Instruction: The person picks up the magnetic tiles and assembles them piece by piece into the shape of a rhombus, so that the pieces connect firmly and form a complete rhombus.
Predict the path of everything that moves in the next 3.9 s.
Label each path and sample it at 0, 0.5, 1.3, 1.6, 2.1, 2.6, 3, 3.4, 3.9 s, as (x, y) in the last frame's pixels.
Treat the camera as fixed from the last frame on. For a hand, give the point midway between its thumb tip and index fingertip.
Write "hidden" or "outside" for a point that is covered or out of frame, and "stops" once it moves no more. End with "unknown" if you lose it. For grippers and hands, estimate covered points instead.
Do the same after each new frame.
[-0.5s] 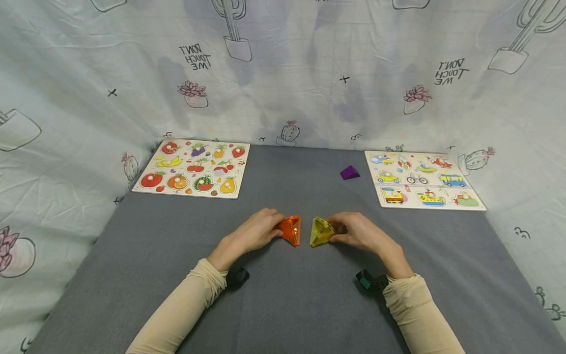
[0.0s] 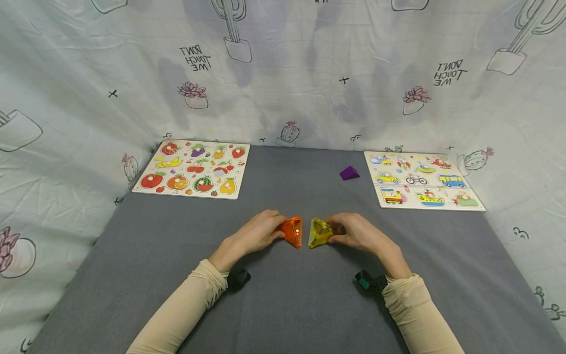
left hand: (284, 232) (287, 233) (283, 231) (284, 230) (285, 226) (286, 225) (286, 224) (285, 222) (277, 217)

